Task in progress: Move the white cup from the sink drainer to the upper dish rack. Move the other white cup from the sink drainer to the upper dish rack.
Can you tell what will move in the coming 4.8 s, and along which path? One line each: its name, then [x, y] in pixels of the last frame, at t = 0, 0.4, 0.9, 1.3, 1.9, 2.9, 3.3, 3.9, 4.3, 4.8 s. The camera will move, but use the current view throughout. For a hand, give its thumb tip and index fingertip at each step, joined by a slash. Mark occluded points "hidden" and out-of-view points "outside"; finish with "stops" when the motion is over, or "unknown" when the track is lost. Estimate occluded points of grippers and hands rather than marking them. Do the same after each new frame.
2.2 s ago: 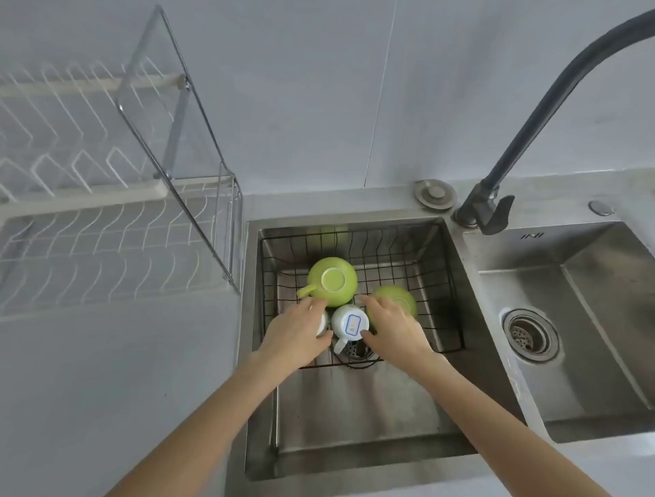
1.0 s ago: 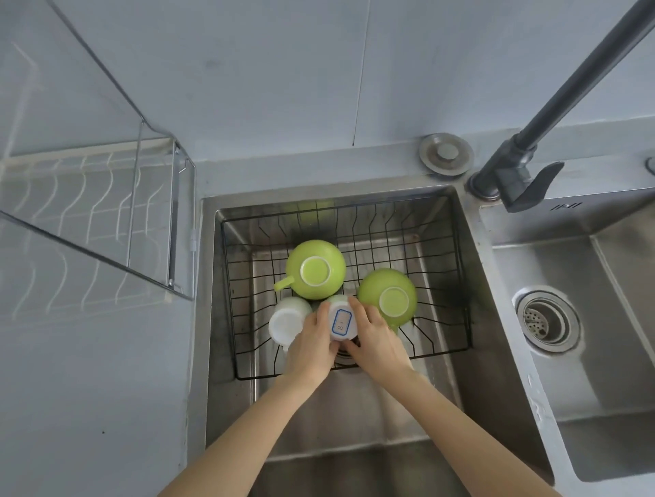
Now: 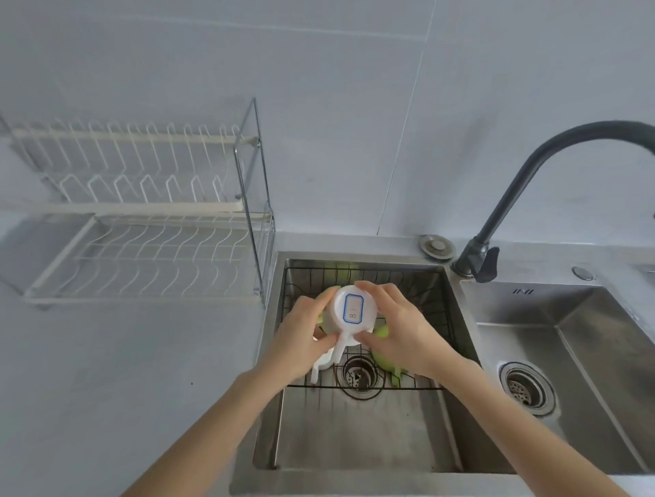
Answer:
white cup with blue label: [350, 313] [287, 272] [165, 172] [143, 100] [191, 165] [195, 171] stops
left hand: [340, 331]/[343, 282] [282, 301]/[269, 242] [160, 196]/[143, 122] [136, 118]/[124, 64] [188, 173]/[185, 143] [199, 119]/[187, 39] [296, 159]/[286, 66] [338, 267]/[329, 206] [327, 323]/[316, 268] [301, 395]/[309, 336]
right hand: [353, 332]/[353, 278] [297, 295]/[300, 226] [169, 184]/[169, 103] [146, 110]/[151, 43] [190, 164]/[196, 141] [228, 142]/[221, 58] [313, 182]/[316, 90] [357, 282]/[360, 220] [353, 321]/[353, 271] [340, 358]/[337, 318]

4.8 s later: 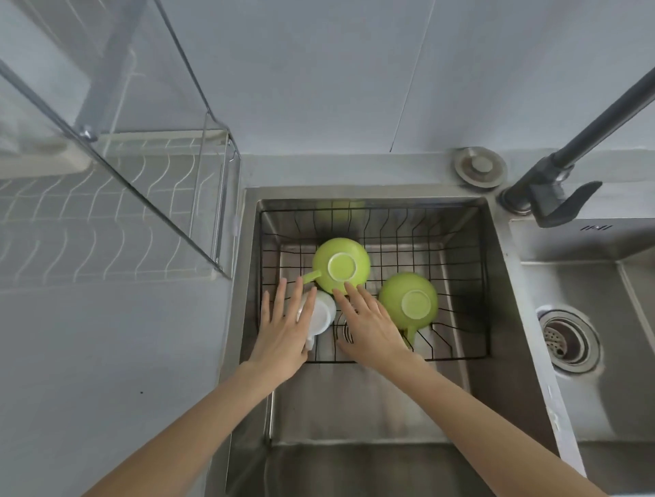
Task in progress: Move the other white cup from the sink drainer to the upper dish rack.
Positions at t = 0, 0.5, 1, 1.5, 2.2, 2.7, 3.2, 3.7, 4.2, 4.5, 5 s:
plain white cup: [318, 312] [316, 315] [320, 311] [325, 318] [92, 390] outside outside outside outside outside outside
left hand: [292, 376]/[300, 302] [300, 364]/[306, 304] [315, 338]/[318, 288] [331, 369]/[318, 285] outside unknown
right hand: [339, 334]/[334, 282] [326, 329]/[325, 292] [326, 324]/[329, 288] [329, 356]/[329, 292] [72, 456]/[63, 322] outside unknown

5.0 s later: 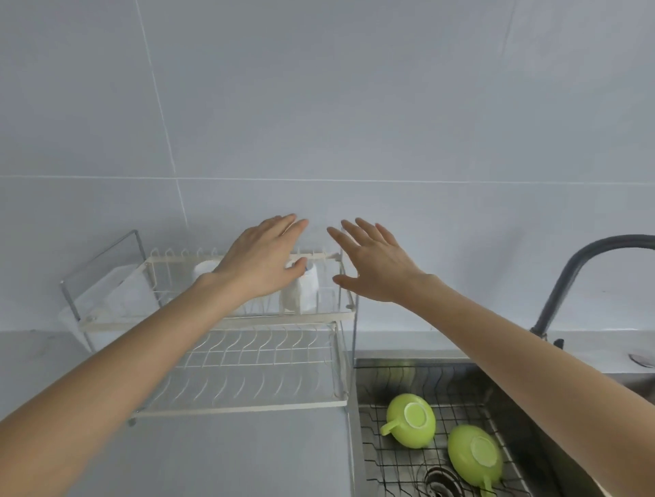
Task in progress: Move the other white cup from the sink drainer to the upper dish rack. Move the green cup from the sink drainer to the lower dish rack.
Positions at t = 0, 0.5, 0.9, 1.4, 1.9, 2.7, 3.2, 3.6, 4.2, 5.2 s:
green cup: [475, 455] [475, 455] [475, 455] [475, 455] [474, 451] [472, 455] [478, 449] [455, 465] [340, 449] [301, 368]
left hand: [306, 252]/[307, 210] [432, 284]/[424, 242] [471, 339]/[457, 301] [478, 399]/[460, 365] [480, 443]/[456, 419] [479, 448]/[453, 428] [494, 447]/[461, 420] [474, 495]/[424, 423] [341, 486]/[320, 407] [296, 387]/[286, 344]
right hand: [331, 272]/[329, 220] [458, 301]/[455, 253] [499, 353]/[490, 309] [497, 412]/[487, 374] [490, 448]/[485, 425] [482, 441]/[482, 422] [487, 428]/[486, 411] [463, 444]/[464, 421] [335, 468]/[359, 405] [291, 370]/[314, 342]

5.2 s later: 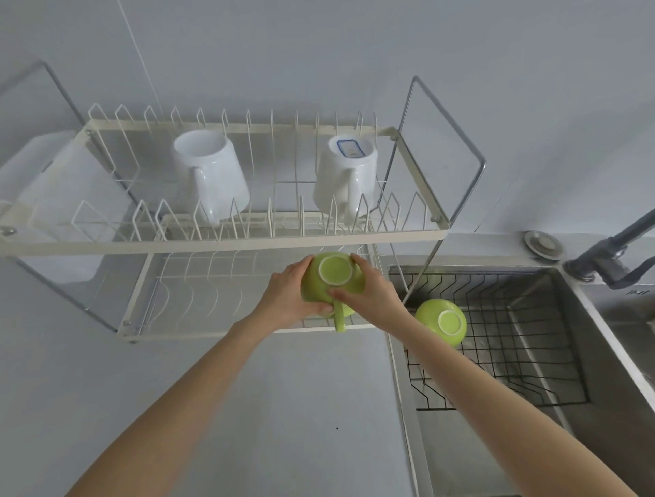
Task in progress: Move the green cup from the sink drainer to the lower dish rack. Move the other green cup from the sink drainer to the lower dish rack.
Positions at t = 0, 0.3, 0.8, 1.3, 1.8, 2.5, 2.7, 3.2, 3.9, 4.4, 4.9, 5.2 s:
green cup: [440, 324] [440, 324] [440, 324] [440, 324] [440, 324] [440, 324] [440, 324] [442, 324] [473, 341] [474, 388] [395, 398] [319, 375]
left hand: [334, 309]/[315, 254] [333, 301]/[316, 252] [330, 305]/[308, 250] [342, 344]/[334, 301] [451, 381]/[440, 338] [464, 336]/[449, 310] [453, 324]/[436, 299] [448, 318]/[428, 297] [471, 349]/[451, 316] [471, 419]/[442, 357] [387, 435]/[353, 363] [311, 411]/[283, 338]
right hand: [327, 289]/[351, 252] [328, 282]/[351, 249] [331, 286]/[354, 252] [373, 353]/[383, 305] [466, 393]/[469, 347] [481, 355]/[477, 326] [469, 343]/[468, 323] [456, 326]/[461, 319] [494, 334]/[489, 320] [503, 365]/[490, 344] [390, 423]/[411, 342] [312, 396]/[336, 320]

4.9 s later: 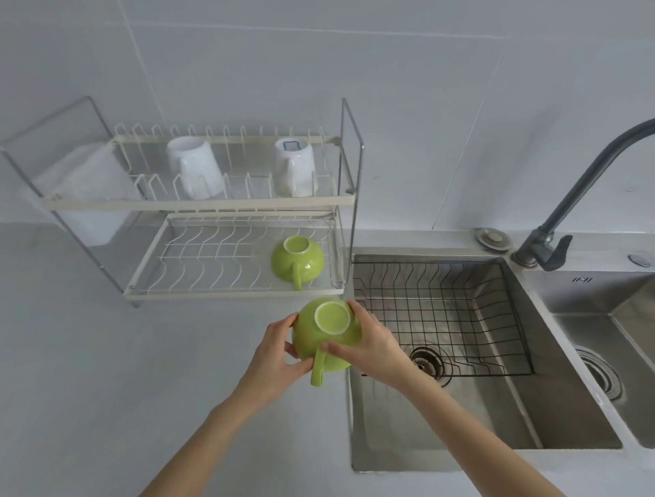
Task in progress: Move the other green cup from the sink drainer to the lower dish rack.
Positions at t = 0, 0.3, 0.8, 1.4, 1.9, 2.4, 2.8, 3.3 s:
green cup: [326, 333] [268, 314] [218, 270] [210, 259] [210, 259] [226, 258] [244, 259] [241, 258]
left hand: [316, 356]/[295, 306] [259, 338]/[242, 286] [210, 289]/[193, 249] [204, 277]/[187, 247] [190, 263]/[176, 236] [230, 261]/[217, 233] [248, 263]/[234, 234] [244, 268]/[232, 237]
right hand: [315, 342]/[342, 292] [256, 320]/[284, 274] [209, 271]/[234, 235] [202, 264]/[223, 237] [249, 252]/[254, 224] [283, 260]/[294, 233] [285, 264]/[297, 236] [286, 269]/[296, 237]

